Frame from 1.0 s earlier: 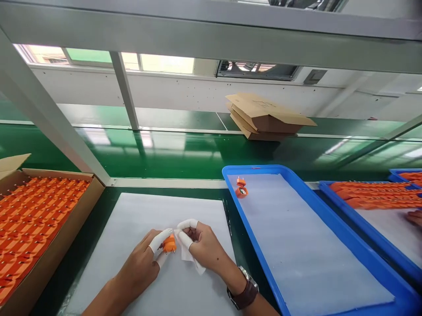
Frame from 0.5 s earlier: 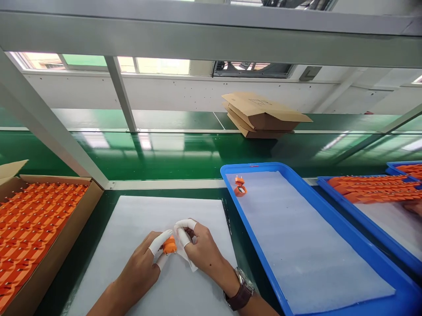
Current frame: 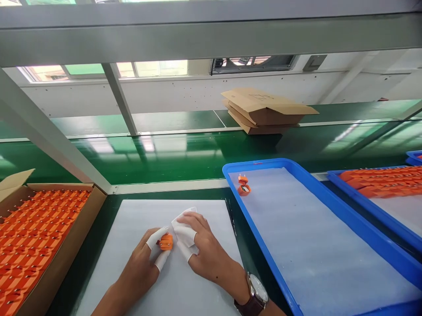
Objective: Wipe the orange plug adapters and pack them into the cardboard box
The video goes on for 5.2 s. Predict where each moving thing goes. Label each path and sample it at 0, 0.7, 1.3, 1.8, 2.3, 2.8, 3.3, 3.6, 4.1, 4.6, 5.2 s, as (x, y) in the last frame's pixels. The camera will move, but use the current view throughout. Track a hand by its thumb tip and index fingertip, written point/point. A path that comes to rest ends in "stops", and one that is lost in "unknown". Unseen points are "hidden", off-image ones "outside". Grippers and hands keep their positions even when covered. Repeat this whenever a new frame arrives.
orange plug adapter: (166, 242) (167, 246) (163, 245) (162, 249) (163, 249) (166, 258) (167, 254) (167, 255) (164, 251) (166, 254) (163, 250)
white wiping cloth: (183, 226) (189, 222) (182, 230) (176, 240) (185, 228) (181, 252) (188, 254) (189, 244) (187, 250) (179, 240) (182, 254)
left hand: (163, 247)/(169, 229) (165, 250)/(171, 232) (164, 249)/(166, 243) (161, 250)/(168, 241) (160, 252)/(165, 247) (160, 255)/(172, 253) (161, 251)/(170, 247) (157, 255)/(169, 250) (159, 255)/(162, 247) (164, 258)/(164, 249) (154, 257)/(158, 247)
right hand: (187, 243)/(174, 231) (178, 248)/(166, 244) (187, 234)/(181, 227) (189, 247)/(170, 245) (197, 238)/(180, 232) (179, 243)/(170, 242) (185, 237)/(181, 241) (190, 229)/(184, 229) (184, 233)/(180, 235) (178, 243)/(171, 240) (178, 241)/(174, 241)

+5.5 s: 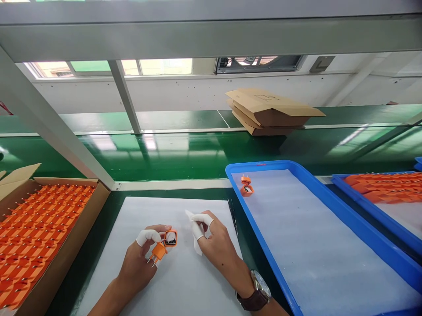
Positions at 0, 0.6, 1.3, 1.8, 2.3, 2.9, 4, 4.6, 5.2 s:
white wiping cloth: (196, 232) (194, 214) stops
left hand: (158, 253)/(159, 243) (158, 249)/(159, 242) (163, 251)/(168, 231) (164, 255)/(171, 234) (168, 256)/(173, 241) (167, 257)/(173, 243) (169, 253)/(173, 241) stops
right hand: (196, 224)/(189, 221) (178, 251)/(171, 238) (178, 248)/(170, 234) (180, 249)/(169, 243) stops

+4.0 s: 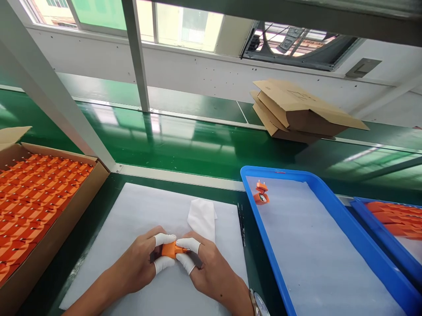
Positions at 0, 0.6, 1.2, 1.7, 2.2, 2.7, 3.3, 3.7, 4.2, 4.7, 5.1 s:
orange plug adapter: (172, 250) (173, 251) (173, 252) (173, 252) (173, 246) (167, 236) (176, 247) (179, 254) (174, 246) (172, 243) (167, 239)
white wiping cloth: (202, 218) (202, 218) (202, 218) (202, 218) (202, 218) (200, 223) (189, 234) (189, 232) (186, 244) (186, 244) (180, 249)
left hand: (170, 256)/(176, 244) (170, 258)/(176, 246) (173, 259)/(177, 246) (173, 259)/(181, 244) (169, 252)/(180, 235) (167, 244)/(175, 226) (171, 253)/(182, 238) (171, 260)/(185, 239) (166, 252)/(179, 230) (165, 250)/(176, 227) (164, 244)/(170, 221)
right hand: (181, 258)/(170, 248) (184, 259)/(174, 249) (184, 260)/(172, 250) (182, 260)/(175, 252) (190, 251)/(184, 234) (216, 239)/(203, 236) (208, 247)/(191, 243) (208, 244)/(194, 249) (203, 249)/(189, 251) (202, 251)/(188, 250) (195, 257)/(181, 255)

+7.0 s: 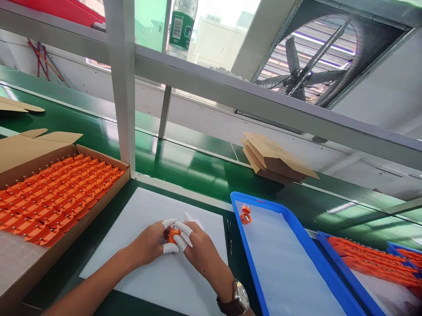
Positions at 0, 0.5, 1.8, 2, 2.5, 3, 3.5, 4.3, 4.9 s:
white wiping cloth: (193, 220) (193, 220) (193, 220) (193, 220) (192, 226) (200, 228) (197, 229) (199, 228) (192, 229)
left hand: (177, 246)/(178, 231) (177, 245)/(178, 230) (177, 245)/(180, 224) (177, 245)/(181, 228) (176, 246)/(179, 222) (174, 238)/(184, 219) (167, 234)/(177, 213) (163, 211)/(164, 212) (172, 234)/(181, 227)
right hand: (179, 237)/(172, 227) (188, 233)/(177, 221) (183, 237)/(177, 230) (181, 235)/(177, 227) (198, 236)/(193, 214) (208, 232)/(199, 215) (206, 237)/(198, 230) (209, 233)/(199, 223) (206, 241)/(190, 233)

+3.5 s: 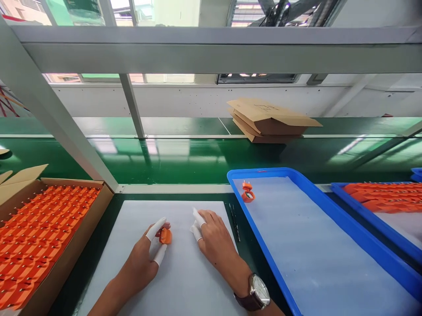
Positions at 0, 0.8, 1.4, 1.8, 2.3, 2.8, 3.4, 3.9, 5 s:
orange plug adapter: (166, 235) (167, 235) (168, 241) (170, 244) (171, 243) (171, 243) (166, 237) (164, 237) (170, 246)
white wiping cloth: (196, 226) (196, 226) (188, 230) (185, 230) (185, 231) (182, 234) (178, 248) (173, 256) (192, 224)
left hand: (161, 246)/(165, 220) (146, 223)/(151, 223) (165, 244)/(173, 233) (168, 246)/(173, 234) (170, 246)/(174, 234) (170, 249)/(173, 236) (165, 242)/(168, 227) (163, 241)/(165, 229) (163, 249)/(162, 261)
right hand: (207, 233)/(197, 228) (207, 229)/(194, 222) (205, 240)/(185, 236) (201, 240)/(184, 240) (203, 240)/(184, 237) (199, 240)/(182, 236) (192, 246)/(174, 243) (184, 249)/(169, 244) (183, 252)/(169, 238)

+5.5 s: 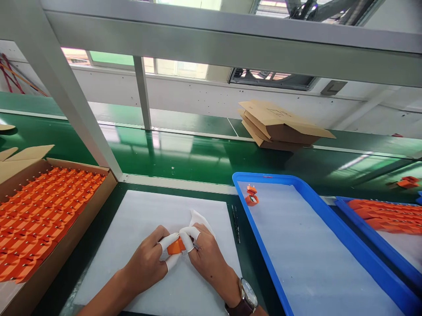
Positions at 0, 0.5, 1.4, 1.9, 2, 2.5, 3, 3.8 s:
orange plug adapter: (176, 246) (174, 241) (174, 232) (171, 226) (171, 228) (169, 231) (163, 223) (161, 224)
white wiping cloth: (200, 220) (200, 220) (195, 243) (188, 249) (187, 249) (176, 247) (198, 220) (215, 220)
left hand: (172, 247)/(173, 251) (172, 243)/(179, 235) (177, 241)/(180, 222) (177, 242)/(174, 218) (176, 242)/(173, 220) (169, 238)/(166, 231) (166, 232)/(165, 214) (164, 232)/(163, 207)
right hand: (184, 233)/(180, 239) (187, 237)/(179, 229) (197, 241)/(184, 228) (197, 248)/(179, 239) (196, 247)/(178, 239) (187, 252)/(170, 244) (212, 231)/(194, 215) (197, 250)/(178, 241)

